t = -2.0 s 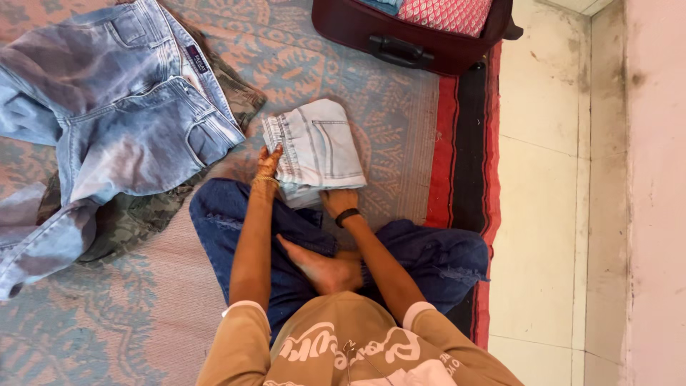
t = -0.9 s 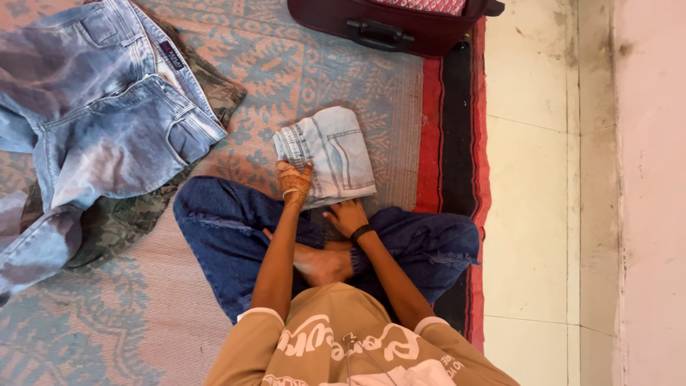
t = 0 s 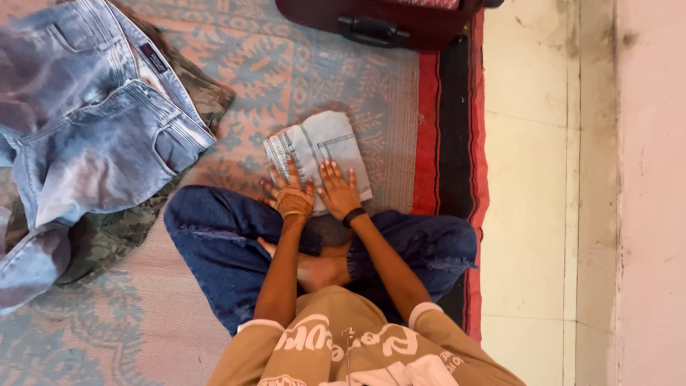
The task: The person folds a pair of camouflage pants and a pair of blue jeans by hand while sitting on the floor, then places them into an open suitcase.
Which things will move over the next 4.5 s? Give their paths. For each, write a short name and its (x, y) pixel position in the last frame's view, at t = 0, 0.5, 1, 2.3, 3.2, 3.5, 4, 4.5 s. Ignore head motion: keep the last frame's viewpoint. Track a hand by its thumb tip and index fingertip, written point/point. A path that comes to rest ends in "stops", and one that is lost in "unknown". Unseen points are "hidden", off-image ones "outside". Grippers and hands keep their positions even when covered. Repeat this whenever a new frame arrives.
folded pale blue jeans: (319, 159) (314, 165) (312, 164) (319, 164) (322, 161) (349, 138) (317, 167) (314, 170)
left hand: (313, 180)/(292, 157) (306, 178)/(286, 157) (302, 176)/(285, 155) (305, 179)/(290, 156) (315, 172)/(283, 155) (334, 154)/(347, 134) (328, 212)/(330, 190) (317, 179)/(309, 154)
right hand: (319, 189)/(323, 165) (302, 146)/(311, 118) (327, 142)/(343, 118) (303, 138)/(313, 112) (331, 215)/(336, 190) (387, 205)/(391, 186) (371, 189)/(377, 171) (325, 183)/(334, 160)

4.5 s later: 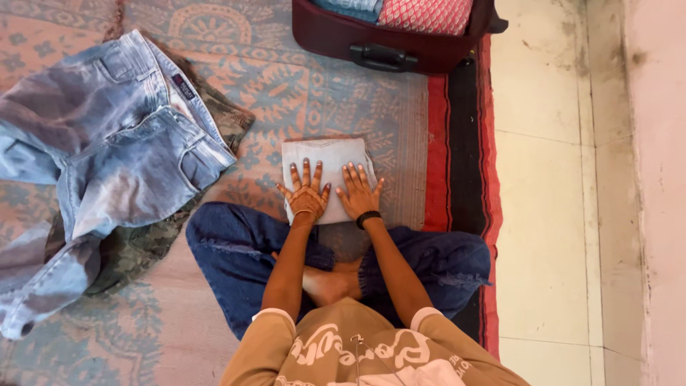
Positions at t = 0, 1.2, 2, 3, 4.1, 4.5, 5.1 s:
folded pale blue jeans: (327, 177) (330, 182) (335, 178) (347, 179) (464, 81) outside outside
left hand: (330, 185)/(322, 162) (306, 189)/(293, 197) (363, 189)/(369, 165) (304, 154)/(290, 139) (334, 173)/(311, 156) (334, 171)/(309, 152) (329, 166)/(305, 149)
right hand: (338, 189)/(345, 167) (370, 192)/(377, 184) (368, 196)/(367, 189) (377, 200)/(380, 197) (486, 95)/(479, 90) outside (448, 18)/(459, 13)

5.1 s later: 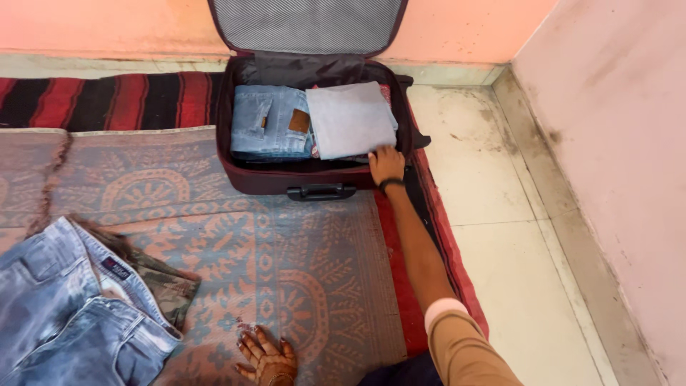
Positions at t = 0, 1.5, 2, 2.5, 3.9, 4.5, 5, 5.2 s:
folded pale blue jeans: (350, 120) (332, 184) stops
faded blue jeans: (70, 322) outside outside outside outside stops
camouflage pants: (161, 284) (161, 284) (161, 284) (161, 284) (163, 369) (269, 327) (277, 345) (291, 368)
left hand: (285, 326)/(254, 314) (183, 362)/(174, 345) (45, 383)/(25, 381) outside (263, 351)/(262, 335) outside/(261, 383) outside outside
right hand: (369, 154)/(377, 147) (339, 362)/(343, 324) (340, 360)/(345, 323) (339, 357)/(345, 321) (330, 369)/(343, 324) (370, 343)/(378, 330) (406, 331)/(400, 316) (446, 371)/(446, 366)

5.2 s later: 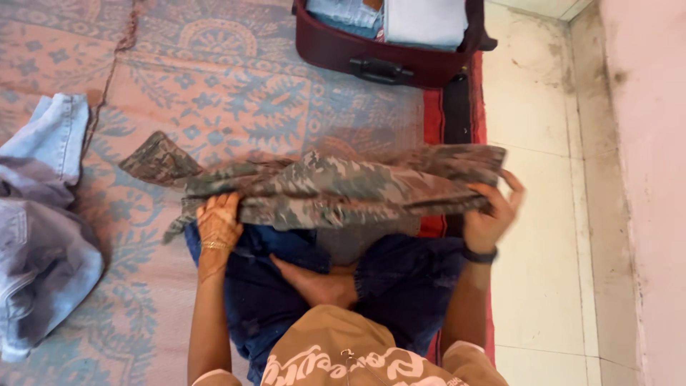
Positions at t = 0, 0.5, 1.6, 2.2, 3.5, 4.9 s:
camouflage pants: (332, 191) (399, 79) (376, 170) (380, 167) stops
left hand: (238, 220)/(242, 192) (171, 13)/outside (245, 161)/(231, 155) (272, 176)/(255, 157) (299, 209)/(298, 186) (365, 135)/(358, 116)
right hand: (468, 196)/(472, 187) (559, 58)/(564, 61) (314, 234)/(317, 210) (317, 239)/(317, 231) (368, 205)/(373, 184) (412, 180)/(434, 167)

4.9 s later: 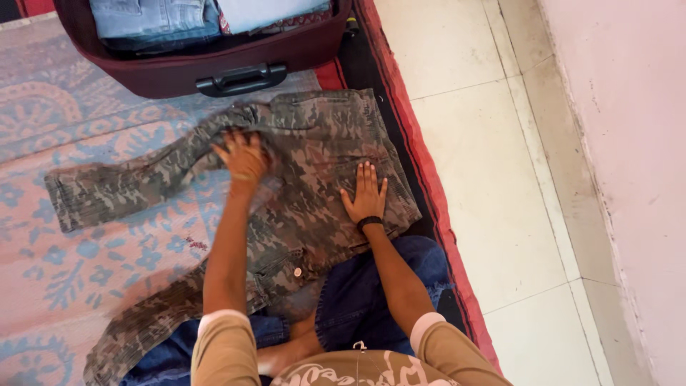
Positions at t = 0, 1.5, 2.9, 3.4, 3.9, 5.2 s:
camouflage pants: (300, 188) (278, 237) (274, 280) (281, 237) stops
left hand: (271, 154)/(254, 134) (226, 310)/(197, 292) outside (245, 223)/(246, 197) (256, 248)/(240, 222) (263, 268)/(249, 244)
right hand: (343, 190)/(362, 165) (325, 230)/(331, 194) (424, 214)/(442, 201) (288, 239)/(288, 208) (287, 242)/(285, 211) (286, 247)/(286, 215)

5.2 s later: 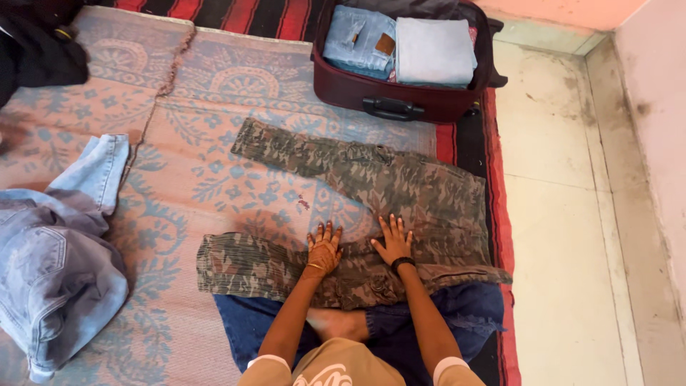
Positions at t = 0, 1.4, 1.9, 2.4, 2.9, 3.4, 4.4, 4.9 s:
camouflage pants: (381, 209) (381, 210) (379, 209) (384, 215) (383, 221) (383, 221) (381, 226) (378, 220)
left hand: (342, 249)/(340, 225) (283, 150)/(272, 144) (255, 139)/(235, 140) (339, 202)/(341, 179) (342, 237)/(341, 212) (341, 242)/(342, 220) (218, 288)/(229, 262) (217, 237)/(215, 232)
right hand: (369, 238)/(380, 213) (369, 236)/(377, 220) (376, 227)/(379, 219) (410, 207)/(426, 193) (396, 225)/(421, 212) (391, 236)/(407, 217) (491, 280)/(488, 256) (487, 256)/(494, 249)

